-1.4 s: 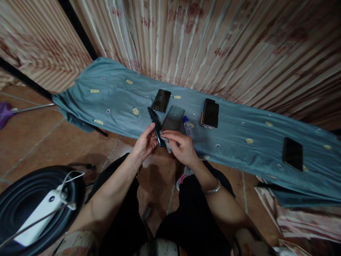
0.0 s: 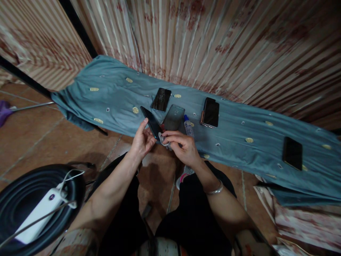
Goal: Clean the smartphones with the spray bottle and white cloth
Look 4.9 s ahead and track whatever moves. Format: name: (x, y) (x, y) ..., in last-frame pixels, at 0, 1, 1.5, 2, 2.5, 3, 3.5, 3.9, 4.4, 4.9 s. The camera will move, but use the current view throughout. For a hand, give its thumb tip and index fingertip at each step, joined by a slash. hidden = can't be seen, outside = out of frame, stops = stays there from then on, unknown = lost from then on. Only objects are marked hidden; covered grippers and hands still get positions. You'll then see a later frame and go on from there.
dark blue smartphone: (152, 124) (156, 125) (163, 128) (168, 128) (165, 119) (170, 127) (176, 136) (176, 134) (171, 129) (166, 125)
small white cloth: (164, 139) (167, 140) (170, 137) (175, 139) (172, 145) (175, 133) (180, 116) (181, 122) (176, 135) (173, 138)
left hand: (148, 118)/(160, 120) (151, 120)/(162, 120) (162, 124)/(165, 128) (170, 126)/(169, 130) (168, 122)/(167, 125) (174, 125)/(173, 128) (180, 133)/(180, 130) (180, 133)/(180, 131) (173, 128)/(172, 129) (166, 122)/(165, 125)
right hand: (171, 142)/(162, 147) (172, 138)/(165, 143) (172, 135)/(165, 133) (172, 132)/(168, 131) (167, 136)/(166, 134) (175, 130)/(169, 122) (180, 125)/(177, 111) (180, 125)/(177, 112) (176, 128)/(170, 120) (173, 133)/(164, 126)

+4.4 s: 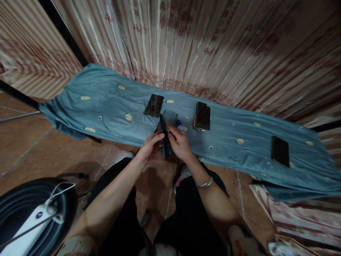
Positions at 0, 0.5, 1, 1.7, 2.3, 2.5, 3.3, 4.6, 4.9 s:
dark blue smartphone: (164, 136) (159, 132) (152, 127) (152, 125) (156, 128) (153, 129) (162, 128) (161, 140) (161, 140)
small white cloth: (169, 141) (167, 144) (164, 148) (162, 144) (169, 147) (167, 148) (156, 133) (166, 123) (170, 125)
left hand: (165, 135)/(165, 135) (159, 129)/(158, 132) (152, 124)/(153, 127) (157, 126)/(152, 127) (145, 125)/(150, 124) (144, 125)/(152, 124) (152, 127)/(157, 131) (160, 131)/(160, 141) (157, 130)/(160, 140)
right hand: (169, 134)/(163, 126) (167, 139)/(158, 132) (166, 143)/(157, 138) (160, 144)/(156, 137) (165, 138)/(165, 135) (161, 140)/(162, 137) (158, 144)/(151, 134) (165, 138)/(162, 125) (167, 136)/(166, 125)

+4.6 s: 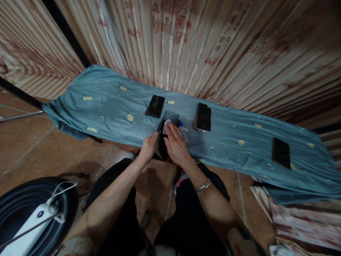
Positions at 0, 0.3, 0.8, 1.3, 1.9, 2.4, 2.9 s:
small white cloth: (167, 124) (171, 126) (168, 124) (167, 125) (161, 129) (155, 135) (165, 125)
right hand: (166, 138)/(163, 125) (168, 137)/(167, 126) (167, 137)/(164, 125) (166, 138)/(163, 126) (163, 141)/(158, 131) (157, 145)/(150, 138) (164, 139)/(161, 127)

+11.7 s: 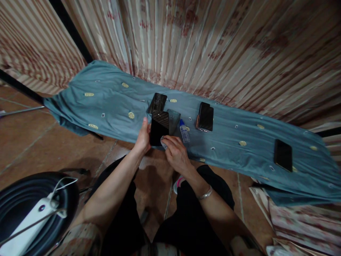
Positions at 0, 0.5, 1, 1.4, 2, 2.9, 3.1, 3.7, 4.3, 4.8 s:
dark blue smartphone: hidden hidden (168, 130) (168, 128) (168, 128) (168, 129) (168, 129) (169, 123) stops
small white cloth: (164, 142) (174, 151) (175, 149) (176, 146) (172, 144) (172, 142) (172, 141) (175, 134) hidden hidden
right hand: (169, 147)/(158, 141) (174, 148)/(172, 139) (175, 145)/(173, 137) (177, 143)/(174, 134) (166, 143)/(170, 135) (168, 144)/(171, 134) (168, 144)/(170, 134) (171, 136)/(172, 130) (170, 136)/(173, 132) (173, 136)/(174, 134)

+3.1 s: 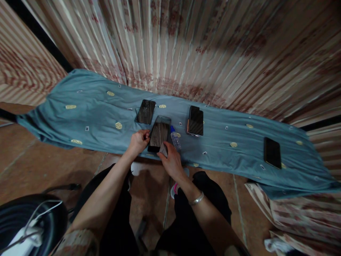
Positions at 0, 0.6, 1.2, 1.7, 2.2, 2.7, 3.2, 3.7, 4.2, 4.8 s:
dark blue smartphone: (159, 137) (160, 131) (160, 130) (161, 130) (162, 130) (163, 133) (164, 132) (164, 130) (165, 128) (158, 137)
small white cloth: (164, 149) (166, 142) hidden hidden hidden (174, 157) (176, 159) (176, 156) (178, 150) (179, 160)
translucent grey phone case: (163, 119) (163, 119) (159, 130) (161, 130) (162, 130) (163, 134) (164, 132) (164, 130) (165, 128) (158, 138)
left hand: (148, 137)/(150, 132) (149, 138)/(152, 135) (149, 139)/(152, 134) (154, 137)/(153, 134) (157, 137)/(155, 134) (158, 133)/(156, 136) (161, 135)/(159, 139) (157, 134)/(157, 136) (161, 144)/(162, 138) (150, 125)/(148, 129)
right hand: (159, 153)/(161, 142) (162, 144)/(163, 138) (162, 144)/(164, 140) (165, 144)/(165, 142) (171, 144)/(169, 136) (167, 137)/(167, 144) (166, 139)/(169, 147) (167, 141)/(169, 145) (169, 141)/(170, 144) (167, 151)/(166, 151)

